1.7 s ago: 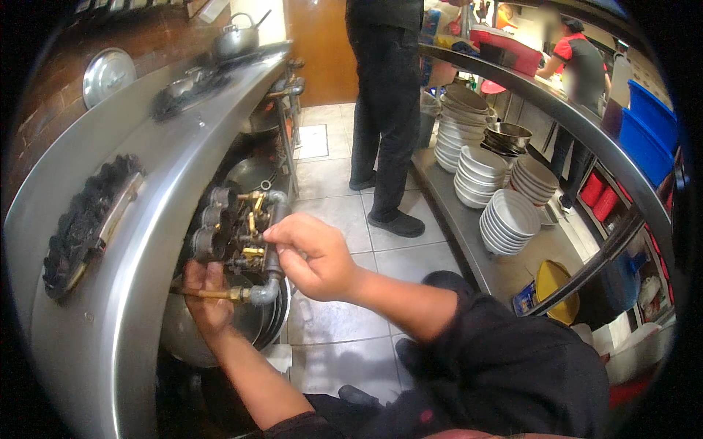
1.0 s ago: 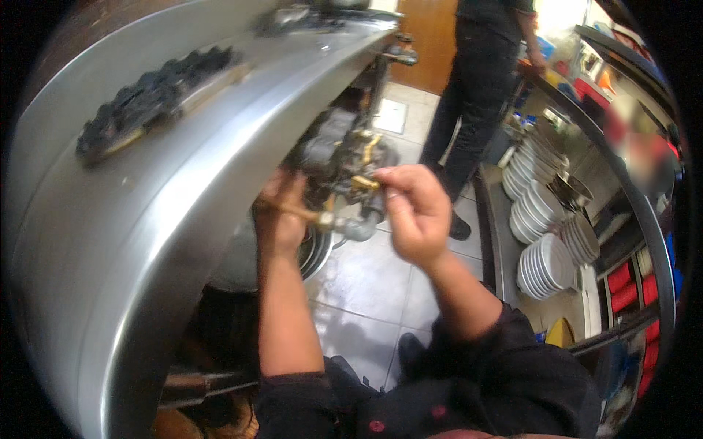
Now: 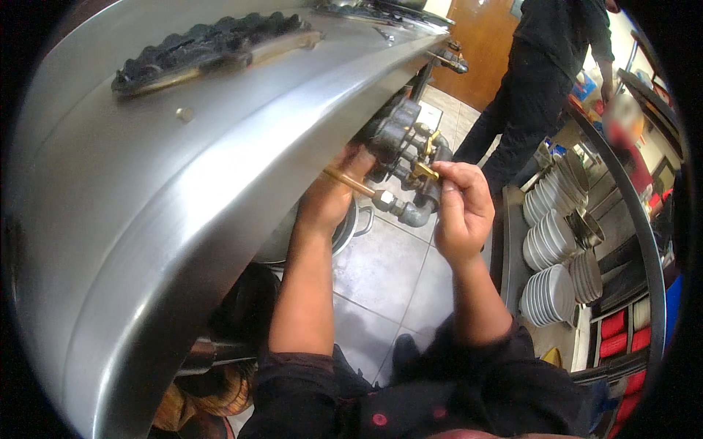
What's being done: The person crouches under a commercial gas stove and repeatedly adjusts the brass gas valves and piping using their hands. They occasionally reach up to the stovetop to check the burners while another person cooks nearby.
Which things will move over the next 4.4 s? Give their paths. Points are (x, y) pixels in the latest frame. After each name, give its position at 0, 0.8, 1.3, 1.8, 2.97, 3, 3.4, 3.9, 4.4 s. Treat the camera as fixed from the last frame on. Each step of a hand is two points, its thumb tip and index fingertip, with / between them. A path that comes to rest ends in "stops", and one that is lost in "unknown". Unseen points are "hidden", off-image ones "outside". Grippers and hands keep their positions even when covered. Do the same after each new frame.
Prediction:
crumpled white paper tissue: hidden (485, 206) (442, 206) (424, 216) (457, 183) stops
left hand: (369, 152)/(369, 139) (306, 153)/(303, 143) (410, 198)/(412, 199) (418, 206)/(416, 205) (361, 146)/(361, 134) (360, 144)/(361, 133) (323, 129)/(343, 118) (315, 137)/(348, 124) (311, 133)/(341, 120)
right hand: (450, 185)/(444, 173) (501, 182)/(487, 178) (449, 211)/(437, 200) (426, 221)/(419, 231) (453, 187)/(443, 175) stops

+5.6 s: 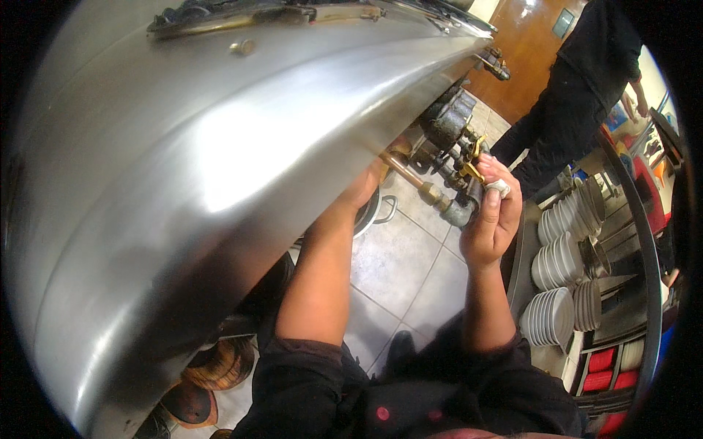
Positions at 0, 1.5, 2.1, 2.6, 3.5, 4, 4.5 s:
crumpled white paper tissue: (499, 188) (504, 183) (444, 212) (443, 217) (505, 196) stops
left hand: (376, 124)/(381, 111) (347, 127)/(357, 111) (418, 193)/(419, 187) (437, 204)/(439, 199) (414, 139)/(411, 134) (380, 117)/(384, 109) (378, 118)/(390, 109)
right hand: (494, 192)/(485, 174) (500, 189)/(493, 169) (441, 215)/(436, 226) (442, 220)/(436, 233) (493, 189)/(487, 184) stops

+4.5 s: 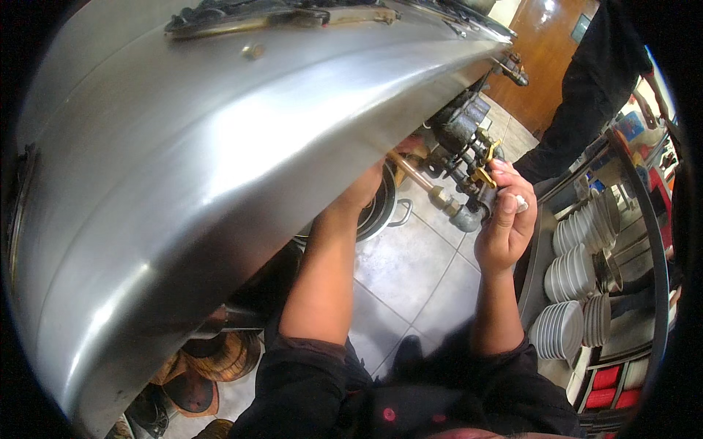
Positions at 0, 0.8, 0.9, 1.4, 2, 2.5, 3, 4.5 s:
left hand: (390, 121)/(403, 112) (397, 118)/(414, 110) (400, 118)/(416, 110) (402, 118)/(417, 111) (407, 135)/(413, 127) (420, 146)/(429, 134) (419, 148)/(425, 142) (422, 148)/(424, 135)

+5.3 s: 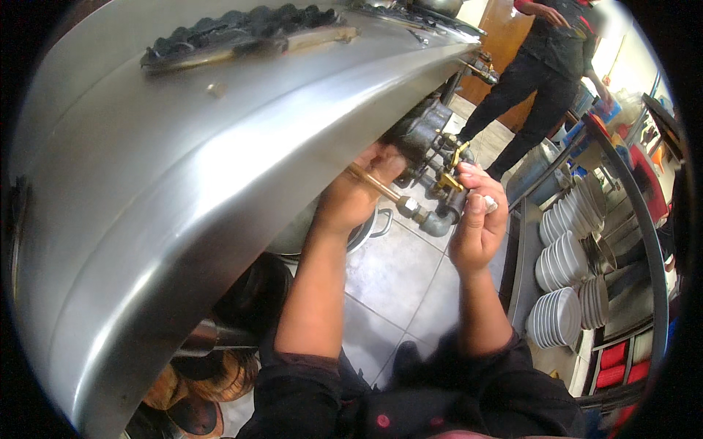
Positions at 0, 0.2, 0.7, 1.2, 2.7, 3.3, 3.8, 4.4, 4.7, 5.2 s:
crumpled white paper tissue: (490, 204) (491, 203) (490, 202) (490, 201) (441, 233) (449, 251) hidden hidden hidden hidden
thin metal cleaning wire: hidden hidden hidden hidden (431, 221) hidden hidden (452, 232) stops
left hand: (396, 155)/(400, 142) (394, 157)/(397, 150) (362, 145)/(365, 139) (341, 142)/(369, 123) (428, 226)/(424, 227) (424, 226)/(422, 226) (431, 225)/(426, 230) (447, 237)/(442, 239) stops
right hand: (475, 197)/(467, 190) (476, 197)/(468, 189) (476, 197)/(468, 189) (475, 196)/(467, 189) (439, 237)/(436, 236) (445, 236)/(438, 248) (458, 228)/(454, 239) (464, 234)/(456, 228) (465, 235)/(456, 231) (468, 232)/(458, 238)

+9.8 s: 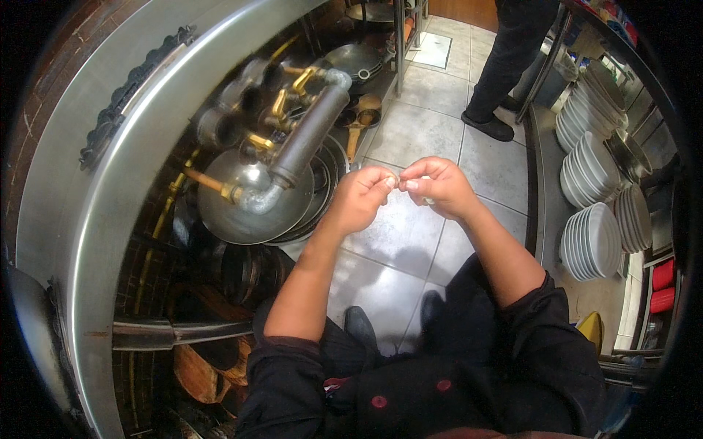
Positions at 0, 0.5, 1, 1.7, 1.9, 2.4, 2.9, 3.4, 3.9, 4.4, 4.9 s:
crumpled white paper tissue: (428, 201) hidden hidden (354, 125) hidden hidden hidden hidden hidden hidden hidden
thin metal cleaning wire: (398, 180) (397, 169) (412, 171) hidden hidden hidden hidden hidden hidden hidden hidden
left hand: (394, 181)/(396, 186) (393, 180)/(388, 171) (402, 174)/(404, 171) (253, 133)/(252, 126) (266, 123)/(260, 116) (241, 124)/(246, 109) (208, 137)/(231, 108) (214, 128)/(234, 103) stops
right hand: (410, 181)/(405, 180) (413, 163)/(411, 165) (423, 152)/(419, 153) (358, 96)/(342, 82) (342, 109)/(324, 101) (348, 110)/(329, 106) stops

